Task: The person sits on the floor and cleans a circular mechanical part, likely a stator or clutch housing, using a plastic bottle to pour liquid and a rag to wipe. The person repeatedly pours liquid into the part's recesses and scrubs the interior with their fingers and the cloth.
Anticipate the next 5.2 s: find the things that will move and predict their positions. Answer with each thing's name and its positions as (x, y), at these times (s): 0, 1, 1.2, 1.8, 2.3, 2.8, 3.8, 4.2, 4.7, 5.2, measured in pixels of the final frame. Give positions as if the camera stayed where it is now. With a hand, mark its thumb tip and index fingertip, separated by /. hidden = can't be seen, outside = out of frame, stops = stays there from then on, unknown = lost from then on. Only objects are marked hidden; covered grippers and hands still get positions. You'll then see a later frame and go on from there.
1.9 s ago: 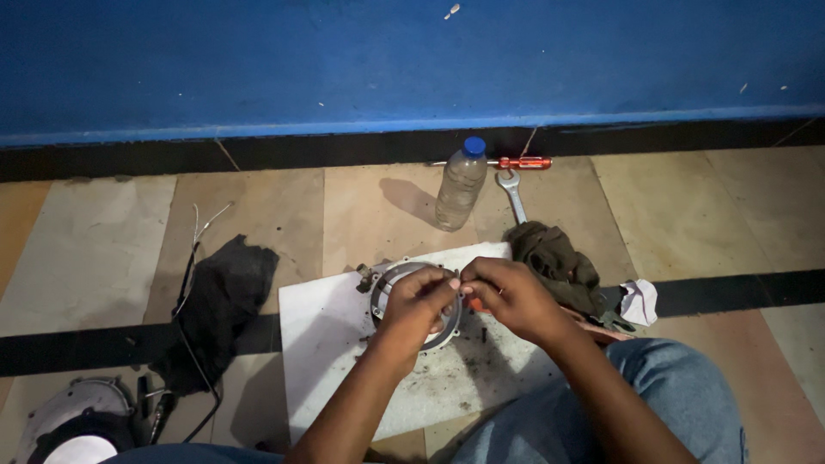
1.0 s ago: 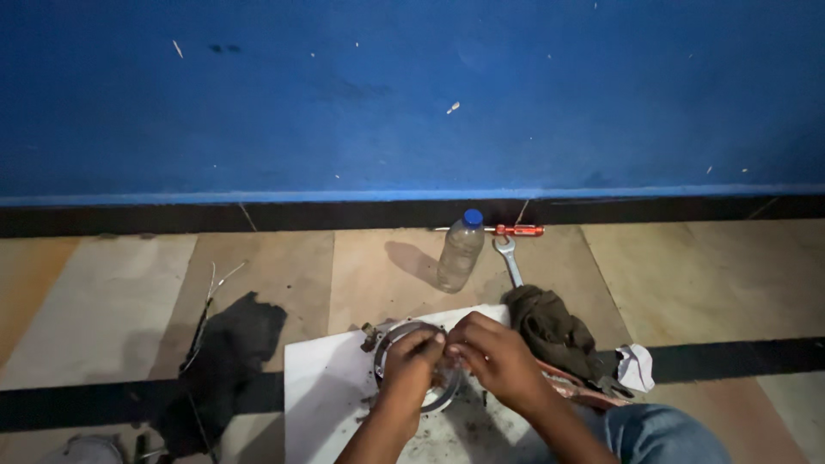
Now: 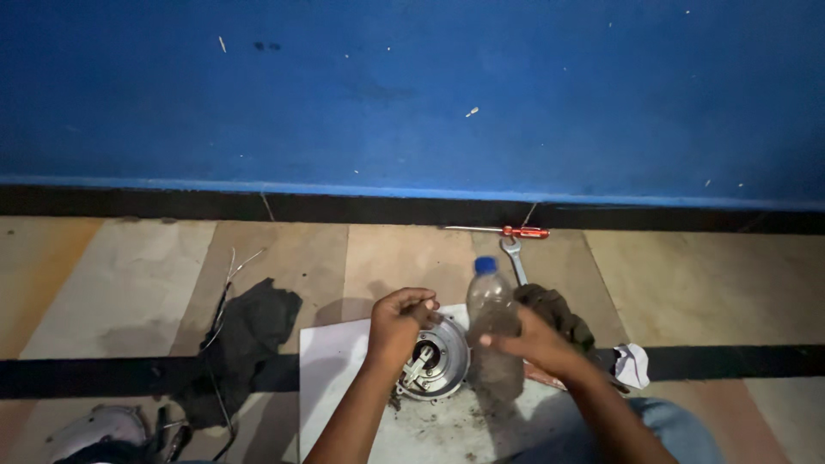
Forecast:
small dark metal bolts: (427, 313) (427, 323) (427, 323) (424, 325) (425, 327) stops
left hand: (432, 300)/(436, 294) (433, 323)/(439, 322) (434, 327)/(437, 322) (432, 329)/(435, 322) (430, 332)/(435, 320) (426, 332)/(430, 325) (428, 334)/(439, 328) (439, 332)/(434, 337) (433, 341)/(440, 333) (429, 330)/(438, 325)
right hand: (483, 341)/(482, 303) (499, 339)/(487, 299) stops

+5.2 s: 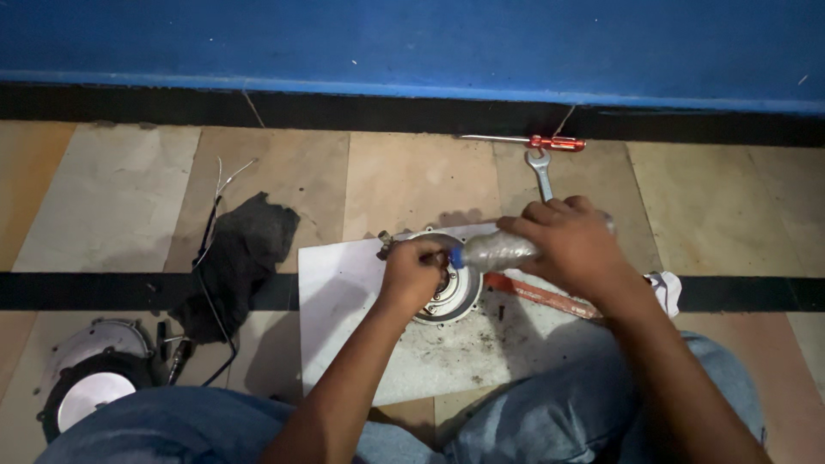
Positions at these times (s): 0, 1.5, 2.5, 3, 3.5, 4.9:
small dark metal bolts: (437, 259) (446, 262) (443, 261) (448, 274) (443, 266) (446, 263)
left hand: (443, 257)/(452, 252) (453, 262)/(453, 270) (456, 257)/(458, 255) (453, 265)/(460, 266) (444, 257)/(452, 248) (453, 261)/(457, 262)
right hand: (520, 263)/(504, 226) (519, 261)/(508, 224) (524, 267)/(508, 223) (524, 264)/(518, 217) stops

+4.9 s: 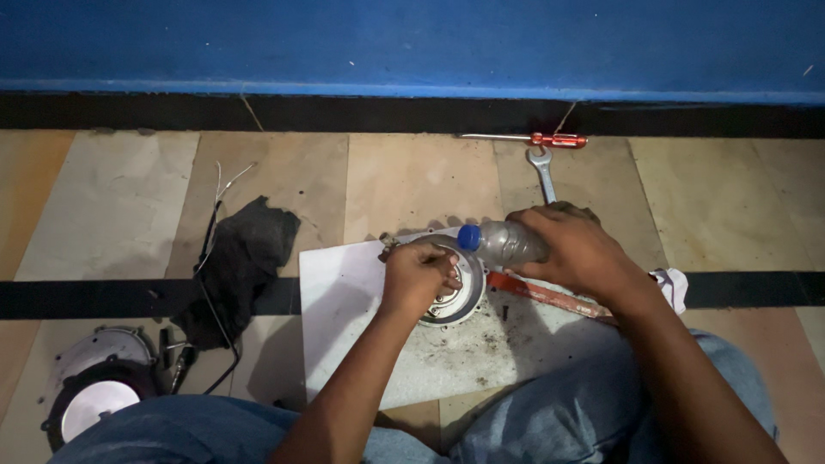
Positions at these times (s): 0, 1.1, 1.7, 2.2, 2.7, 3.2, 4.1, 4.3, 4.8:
right hand: (514, 273)/(513, 218) (518, 276)/(511, 225) (522, 262)/(510, 226) (522, 265)/(507, 228) (518, 264)/(503, 232) (522, 270)/(507, 235) stops

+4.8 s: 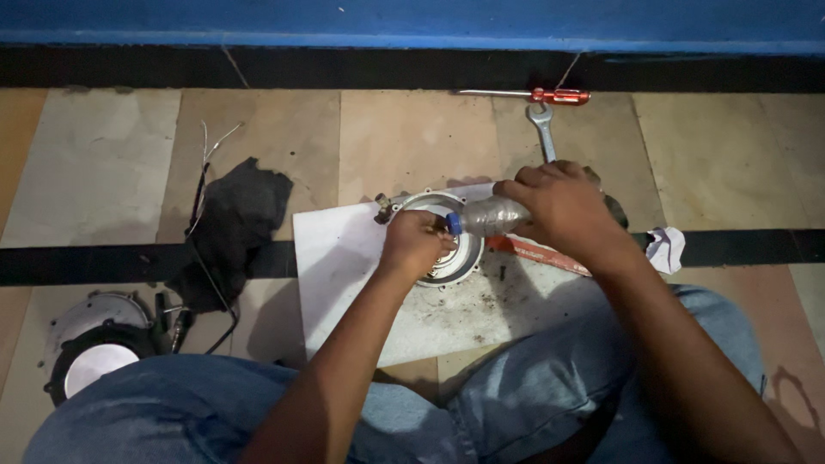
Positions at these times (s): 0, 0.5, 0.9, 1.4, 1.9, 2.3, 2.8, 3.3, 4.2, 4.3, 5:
clear plastic bottle with blue cap: (509, 214) (512, 212) (512, 205) (514, 207) (515, 207) (526, 199) (513, 207) (529, 198) (529, 195) (528, 196) (522, 192)
left hand: (446, 233)/(452, 231) (441, 214)/(439, 227) (441, 224)/(452, 223) (440, 220)/(445, 219) (451, 226)/(452, 226) (444, 233)/(452, 229) (445, 208)/(441, 227) (446, 233)/(454, 236) (448, 239)/(457, 236) (449, 235)/(456, 237) (446, 232)/(449, 235)
right hand: (509, 228)/(502, 195) (512, 228)/(500, 190) (512, 227)/(502, 180) (513, 228)/(505, 182) (515, 224)/(504, 185) (527, 217)/(505, 182) (516, 224)/(505, 186) (526, 215)/(503, 180) (531, 203)/(498, 181) (533, 203)/(499, 184) (519, 215)/(514, 171)

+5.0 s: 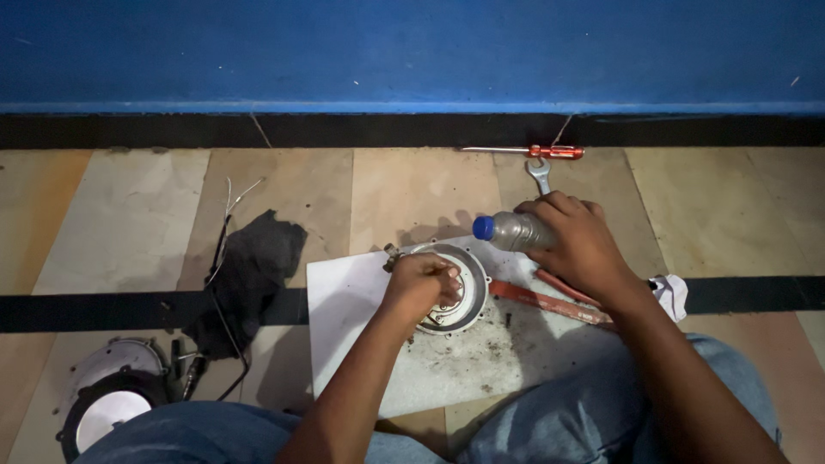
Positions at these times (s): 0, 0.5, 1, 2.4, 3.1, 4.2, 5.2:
clear plastic bottle with blue cap: (528, 233) (531, 231) (536, 227) (532, 230) (530, 230) (517, 262) (539, 269)
left hand: (456, 271)/(459, 273) (449, 263)/(456, 263) (454, 262)/(450, 281) (449, 260)/(463, 241) (460, 261)/(457, 258) (448, 263)/(453, 261) (456, 278)/(458, 278)
right hand: (526, 255)/(520, 213) (528, 254)/(527, 210) (516, 247)/(528, 209) (514, 249)/(531, 211) (513, 254)/(535, 211) (504, 287)/(502, 237) (515, 292)/(499, 253)

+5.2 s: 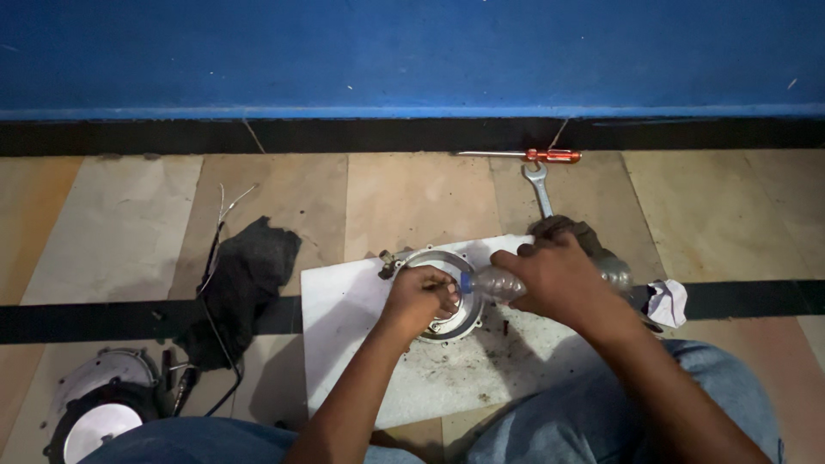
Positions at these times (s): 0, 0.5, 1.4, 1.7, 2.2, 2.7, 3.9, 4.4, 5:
clear plastic bottle with blue cap: (535, 281) (520, 271) (527, 256) (527, 253) (525, 255) (527, 247) (520, 255) (517, 260) (533, 271)
left hand: (452, 289)/(454, 289) (452, 282)/(457, 279) (453, 285)/(456, 283) (461, 287)/(461, 287) (460, 286)/(445, 293) (447, 271)/(452, 268) (450, 278)/(455, 266) (447, 275)/(451, 266) (452, 277)/(451, 272)
right hand: (511, 305)/(495, 265) (506, 299)/(502, 245) (513, 283)/(513, 232) (509, 280)/(512, 229) (509, 283)/(510, 231) (514, 276)/(523, 226) (509, 283)/(516, 232) (510, 287)/(512, 237) (507, 283)/(496, 250)

